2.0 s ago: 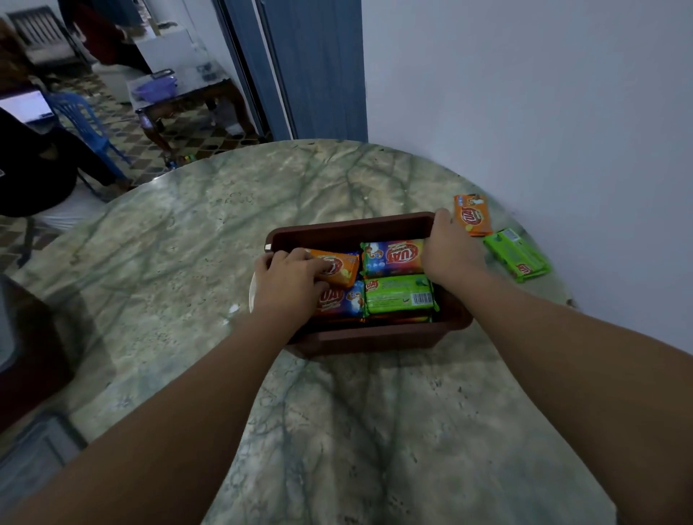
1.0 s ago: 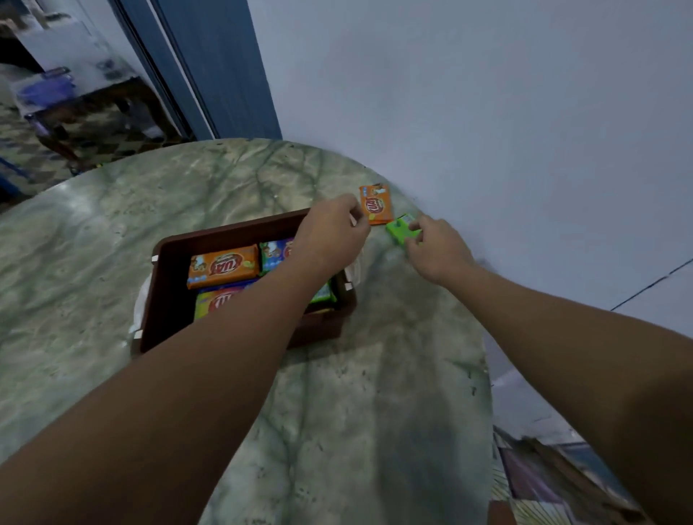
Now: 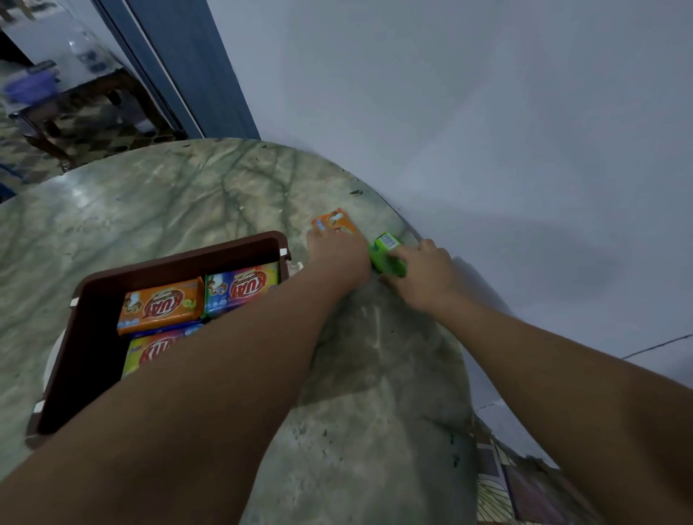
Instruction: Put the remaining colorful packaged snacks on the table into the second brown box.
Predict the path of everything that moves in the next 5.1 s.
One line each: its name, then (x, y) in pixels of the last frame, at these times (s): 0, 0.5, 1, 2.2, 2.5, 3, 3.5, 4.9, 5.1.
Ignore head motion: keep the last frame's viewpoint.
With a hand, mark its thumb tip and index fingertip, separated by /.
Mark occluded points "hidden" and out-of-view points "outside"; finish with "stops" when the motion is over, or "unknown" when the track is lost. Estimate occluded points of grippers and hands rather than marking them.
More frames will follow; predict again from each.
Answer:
orange snack packet: (337, 226) (333, 244) (348, 248) (113, 302) (145, 358) (144, 352) (104, 413) stops
green snack packet: (390, 255) (389, 262) (401, 267) (177, 314) (196, 343) (208, 347) (232, 430) stops
brown plastic box: (168, 338) (168, 338) (168, 338) (168, 338) (168, 338) (168, 338) (182, 341) (158, 437) (151, 455)
left hand: (350, 257)/(353, 249) (372, 255)/(328, 255) (348, 250)/(351, 246) (149, 325)/(116, 273) (164, 374)/(178, 317) (166, 358)/(185, 329) (91, 340)/(48, 328) (73, 395)/(76, 376) (59, 413)/(66, 383)
right hand: (377, 278)/(390, 255) (377, 289)/(413, 256) (378, 293)/(425, 258) (203, 345)/(232, 269) (221, 363)/(216, 291) (230, 351)/(214, 305) (282, 300)/(305, 275) (275, 432)/(281, 375) (270, 449)/(276, 388)

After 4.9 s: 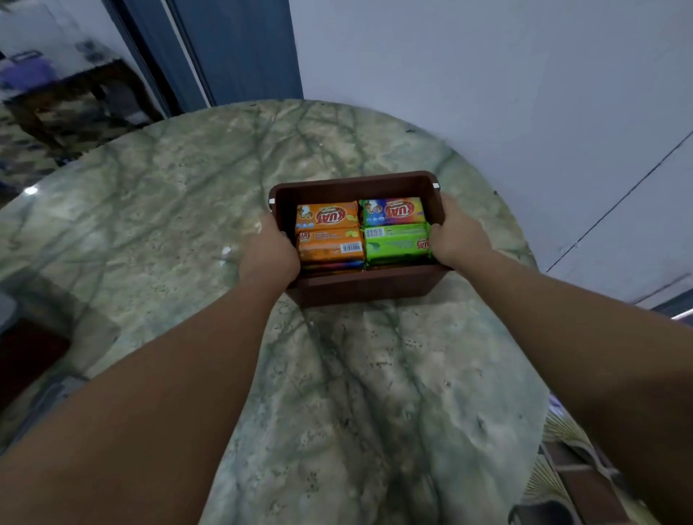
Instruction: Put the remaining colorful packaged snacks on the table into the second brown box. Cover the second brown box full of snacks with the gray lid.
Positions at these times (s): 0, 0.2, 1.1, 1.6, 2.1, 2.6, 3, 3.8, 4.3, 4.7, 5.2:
brown plastic box: (361, 240) (361, 248) (366, 319) (353, 374) (337, 434) (324, 469) outside outside stops
gray plastic lid: (52, 403) (52, 403) (52, 403) (52, 403) (52, 403) (52, 403) (52, 403) (52, 403) (52, 403) (96, 493) (89, 492)
left hand: (280, 234)/(272, 227) (277, 242)/(269, 230) (280, 284)/(274, 266) (267, 320)/(264, 308) (260, 346)/(246, 334) (237, 373)/(235, 362) (213, 419)/(212, 408) (117, 443)/(132, 446) (17, 452)/(10, 467) (20, 461)/(11, 429) (21, 440)/(5, 423)
right hand: (437, 228)/(431, 202) (439, 234)/(431, 206) (464, 315)/(468, 271) (468, 375)/(471, 320) (456, 413)/(479, 388) (462, 444)/(473, 422) (455, 517)/(470, 506) outside/(404, 504) (57, 480)/(89, 445) (121, 502)/(177, 464) (117, 501)/(205, 467)

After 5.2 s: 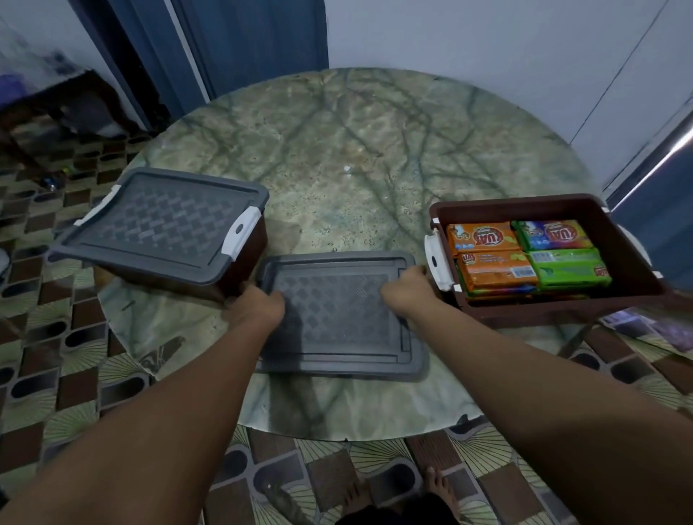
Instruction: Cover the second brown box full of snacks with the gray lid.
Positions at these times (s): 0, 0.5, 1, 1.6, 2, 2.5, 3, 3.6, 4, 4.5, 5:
brown plastic box: (541, 262) (541, 262) (541, 262) (541, 262) (541, 262) (548, 272) (544, 276) (464, 276) (459, 276) stops
gray plastic lid: (339, 314) (349, 283) (469, 246) (536, 249) (534, 252) (531, 253) (529, 258) (451, 255) (446, 256) stops
left hand: (276, 290)/(247, 291) (271, 277)/(250, 291) (370, 220)/(365, 237) (444, 220)/(434, 237) (453, 220)/(431, 234) (475, 225)/(439, 233) (477, 228)/(440, 235) (400, 235)/(372, 247) (345, 262)/(351, 256) (369, 251)/(359, 249) (367, 251)/(355, 253)
right hand: (388, 287)/(429, 265) (403, 244)/(428, 195) (539, 210)/(558, 183) (612, 213)/(612, 196) (612, 215)/(609, 197) (618, 209)/(610, 194) (615, 219)/(607, 221) (530, 214)/(526, 219) (522, 212)/(510, 213) (517, 213)/(509, 211) (522, 217)/(541, 224)

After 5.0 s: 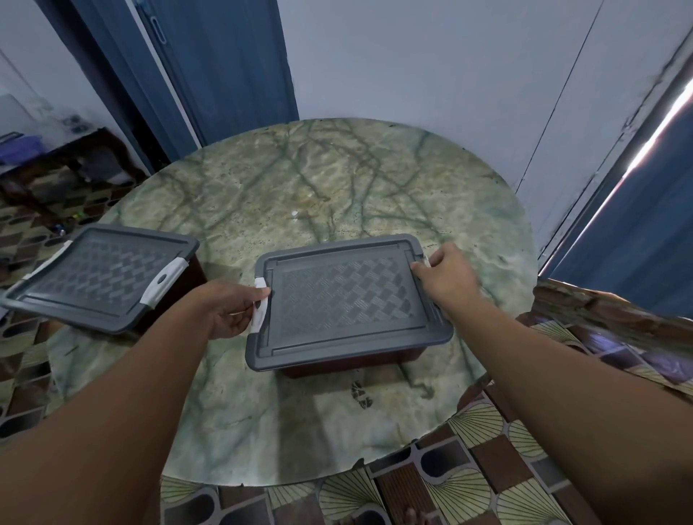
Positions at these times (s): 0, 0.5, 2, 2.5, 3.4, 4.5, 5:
brown plastic box: (348, 319) (345, 317) (351, 315) (354, 302) (359, 264) (356, 209) (369, 203)
gray plastic lid: (344, 300) (342, 298) (346, 298) (352, 285) (357, 246) (355, 191) (365, 185)
left hand: (273, 295)/(263, 298) (272, 294)/(261, 297) (289, 254)/(277, 266) (297, 269)/(292, 289) (299, 233)/(301, 248) (310, 181)/(309, 195) (276, 175)/(269, 187)
right hand: (418, 260)/(433, 266) (421, 257)/(420, 268) (409, 242)/(428, 243) (398, 252)/(405, 263) (398, 216)/(396, 221) (388, 163)/(388, 171) (329, 165)/(332, 161)

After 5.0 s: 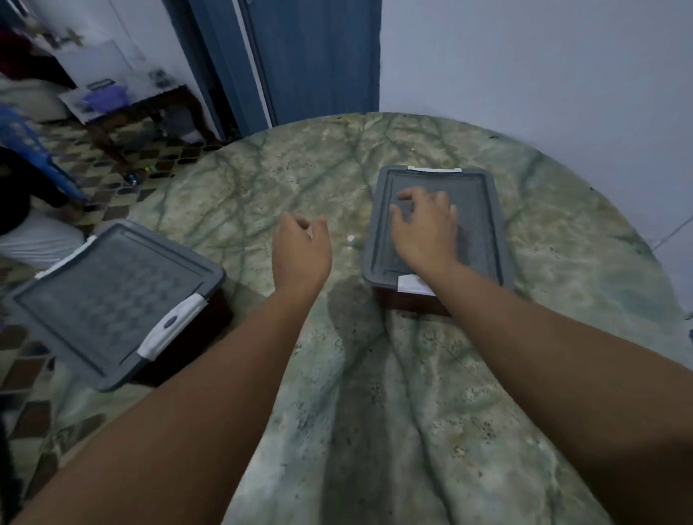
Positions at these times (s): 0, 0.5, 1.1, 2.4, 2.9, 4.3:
brown box with gray lid: (119, 305) (119, 305) (97, 310) (236, 288) (257, 268) (248, 228)
left hand: (319, 213)/(308, 225) (86, 292)/(71, 295) (63, 340)/(51, 341) (178, 289)/(184, 295) (197, 266)/(201, 284) (181, 232)/(171, 226)
right hand: (395, 206)/(399, 198) (196, 258)/(206, 255) (180, 289)/(182, 269) (285, 306)/(292, 318) (306, 276)/(318, 291) (300, 270)/(319, 262)

